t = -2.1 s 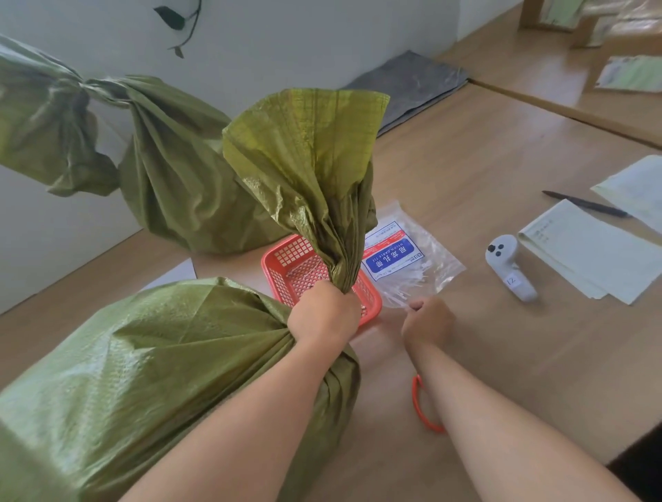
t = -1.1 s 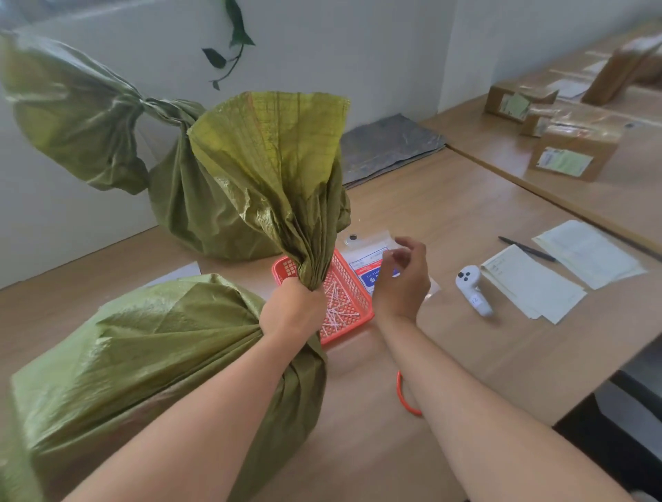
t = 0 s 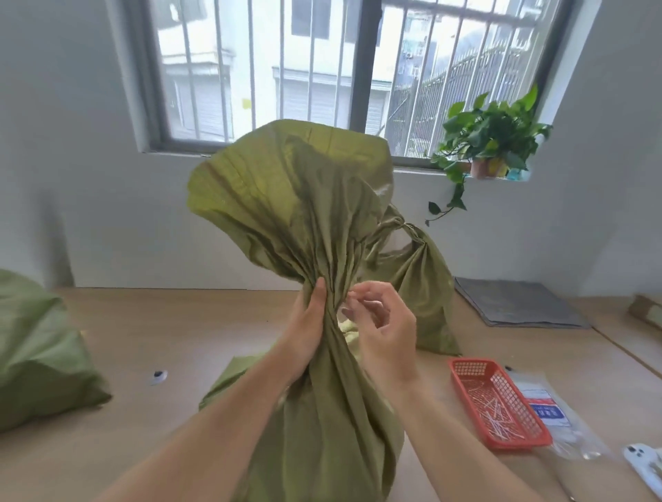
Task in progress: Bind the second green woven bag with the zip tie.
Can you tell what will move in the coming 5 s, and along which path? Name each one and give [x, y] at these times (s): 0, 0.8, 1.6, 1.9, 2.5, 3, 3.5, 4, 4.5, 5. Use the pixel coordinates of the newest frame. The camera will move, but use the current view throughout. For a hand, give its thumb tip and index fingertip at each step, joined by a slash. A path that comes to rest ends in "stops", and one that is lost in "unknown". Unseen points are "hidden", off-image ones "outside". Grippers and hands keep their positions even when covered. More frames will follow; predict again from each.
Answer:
green woven bag: [326, 357] [336, 388] [329, 376] [325, 374] [316, 364] [312, 364] [307, 368] [309, 378] [304, 374] [306, 372]
white zip tie: [349, 295] hidden [335, 291] [325, 287] [312, 292] [320, 297] [320, 302] [314, 296] [301, 296] [311, 298]
left hand: [322, 272]/[333, 276] [319, 297]/[329, 295] [335, 296]/[330, 302] [299, 304]/[311, 285] [307, 291]/[283, 283] [313, 301]/[313, 291] [318, 305]/[314, 298] [307, 294]/[304, 305] [292, 295]/[289, 307] [298, 299]/[295, 311]
right hand: [356, 302]/[354, 292] [345, 306]/[334, 284] [342, 303]/[338, 300] [341, 300]/[336, 294] [331, 301]/[327, 290] [327, 294]/[319, 294] [323, 302]/[313, 284] [321, 295]/[315, 271] [315, 299]/[315, 282] [317, 307]/[319, 289]

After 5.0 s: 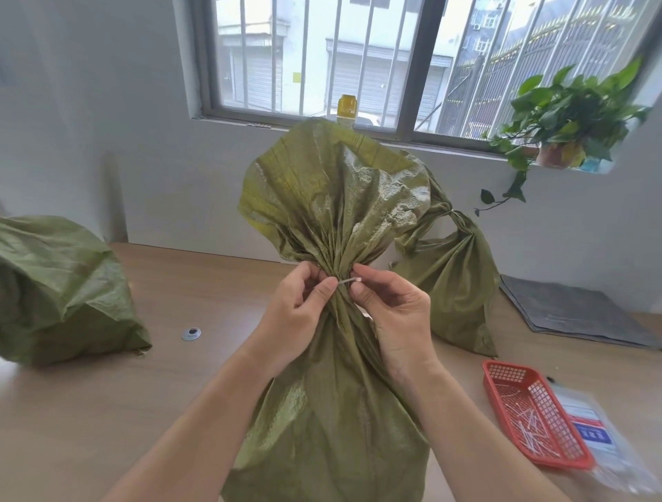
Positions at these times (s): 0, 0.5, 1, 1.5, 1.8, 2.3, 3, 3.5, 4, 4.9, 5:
green woven bag: [334, 357] [330, 360] [333, 354] [332, 351] [333, 348] [337, 350] [341, 347] [348, 342] [342, 346] stops
white zip tie: [346, 281] [343, 280] [345, 274] [346, 268] [344, 267] [347, 265] [345, 278] [358, 272] [354, 281] [344, 281] [345, 281]
left hand: [333, 279]/[329, 292] [329, 279]/[331, 290] [337, 267]/[331, 285] [332, 264]/[328, 278] [333, 262]/[328, 278] [336, 261]/[334, 276] [338, 266]/[329, 281] [356, 268]/[341, 283] [358, 274]/[337, 282] [345, 283]/[347, 280] [345, 284]/[346, 282]
right hand: [352, 291]/[356, 272] [351, 286]/[356, 275] [353, 279]/[358, 270] [350, 273]/[357, 264] [349, 272]/[355, 261] [348, 271]/[354, 262] [350, 285]/[352, 277] [362, 277]/[364, 271] [363, 282]/[358, 276] [356, 275]/[354, 280] [360, 275]/[356, 280]

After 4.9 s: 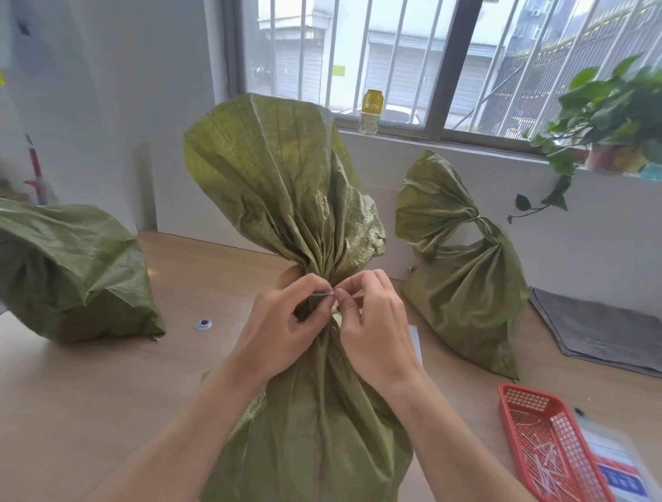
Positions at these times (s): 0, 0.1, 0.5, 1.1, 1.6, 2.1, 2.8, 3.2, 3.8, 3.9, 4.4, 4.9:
green woven bag: [316, 367] [316, 368] [318, 371] [306, 365] [312, 364] [310, 365] [302, 370] [294, 376] [312, 378] [319, 381] [308, 392] [273, 394]
white zip tie: [327, 295] [329, 295] [335, 294] [328, 296] [320, 297] [314, 306] [307, 304] [269, 315] [291, 312] [300, 312] [277, 324] [199, 357]
left hand: [329, 297]/[331, 295] [328, 298]/[330, 297] [334, 296]/[339, 291] [307, 299]/[308, 298] [315, 304]/[312, 304] [303, 302]/[290, 310] [293, 285]/[280, 228] [254, 293]/[250, 257] [273, 287]/[275, 257] [283, 289]/[286, 260] [277, 285]/[259, 244] [189, 302]/[163, 280]
right hand: [341, 289]/[338, 295] [345, 290]/[340, 295] [351, 293]/[347, 302] [352, 295]/[345, 301] [326, 302]/[338, 320] [322, 307]/[338, 333] [339, 276]/[325, 303] [326, 282]/[289, 305] [358, 327]/[330, 348] [361, 325]/[335, 346] [339, 294]/[319, 301] [295, 306]/[277, 309]

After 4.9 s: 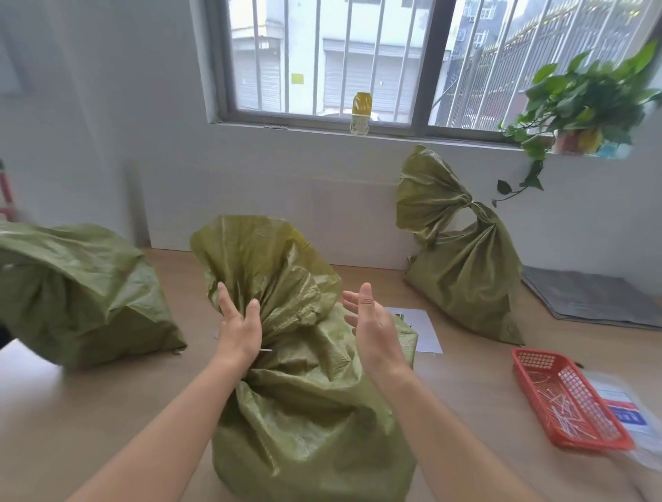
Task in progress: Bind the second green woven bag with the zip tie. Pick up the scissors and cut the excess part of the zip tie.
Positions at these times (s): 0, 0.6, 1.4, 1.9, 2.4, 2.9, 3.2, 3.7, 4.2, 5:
green woven bag: [310, 388] [326, 389] [320, 399] stops
white zip tie: [263, 350] [281, 349] [234, 345] stops
red-handled scissors: outside outside outside outside outside outside outside outside [647, 369] [381, 305]
left hand: [250, 298]/[218, 280] [266, 305]/[242, 288] [339, 275]/[314, 255] [528, 356]/[497, 328] outside/[641, 434] outside/[646, 478] outside/[633, 463] outside/[654, 423] [661, 341]/[614, 321] [321, 284]/[327, 284]
right hand: [366, 284]/[340, 292] [373, 294]/[347, 300] [409, 298]/[379, 301] [570, 371]/[531, 367] outside outside outside outside outside [378, 305]/[381, 321]

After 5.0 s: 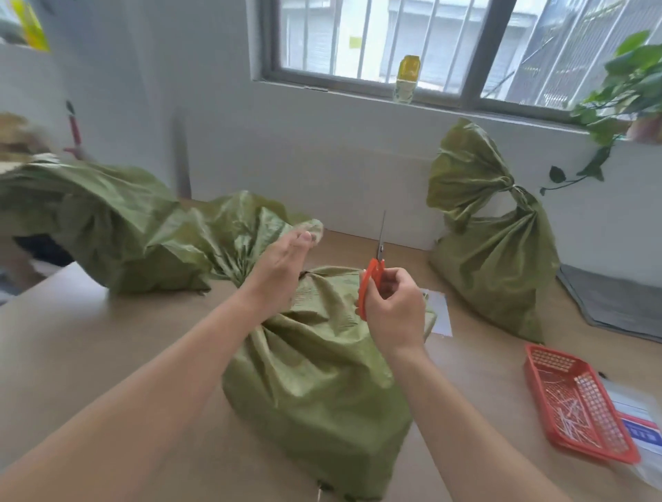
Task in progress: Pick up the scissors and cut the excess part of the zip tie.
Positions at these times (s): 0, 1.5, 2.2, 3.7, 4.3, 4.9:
red-handled scissors: [375, 269] [273, 303] [258, 297] [255, 292] [262, 292] [306, 283]
white zip tie offcut: hidden hidden hidden hidden [240, 256] [290, 248]
left hand: [312, 235]/[322, 239] [242, 272]/[246, 265] [243, 271]/[242, 269] [244, 266]/[245, 264] [250, 249]/[250, 247] [291, 238]/[294, 236]
right hand: [367, 265]/[368, 281] [273, 311]/[286, 310] [266, 307]/[269, 304] [268, 303]/[265, 300] [277, 307]/[272, 300] [316, 300]/[316, 304]

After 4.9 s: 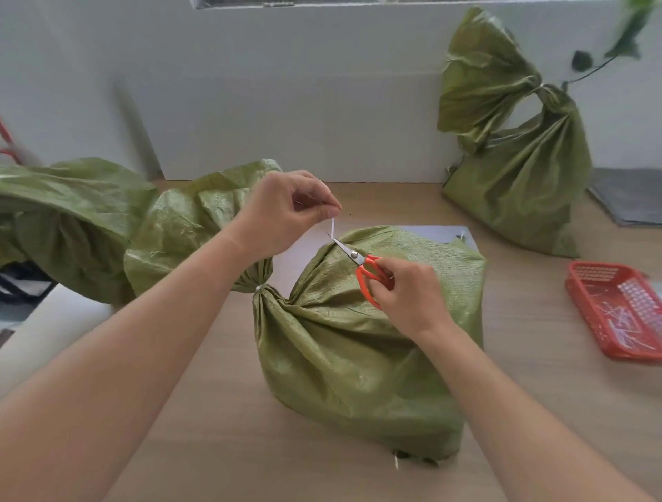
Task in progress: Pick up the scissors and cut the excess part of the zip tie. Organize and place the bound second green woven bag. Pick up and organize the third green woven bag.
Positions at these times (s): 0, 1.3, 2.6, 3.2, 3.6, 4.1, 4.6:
green woven bag: [346, 331] [346, 331] [346, 331] [346, 331] [346, 331] [346, 331] [361, 320]
white zip tie: [260, 288] [260, 288] [260, 288] [260, 288] [260, 288] [260, 288] [281, 254]
red-handled scissors: [364, 267] outside outside outside hidden hidden hidden
white zip tie offcut: [333, 227] outside hidden hidden hidden hidden hidden
left hand: [332, 214]/[335, 210] outside [630, 331]/[634, 330] [621, 260]/[629, 263] [394, 213]/[403, 218] [205, 253]/[196, 287] [264, 190]/[278, 206]
right hand: [371, 280]/[372, 284] outside outside outside [512, 226]/[493, 223] [282, 222]/[281, 223] [258, 249]/[271, 239]

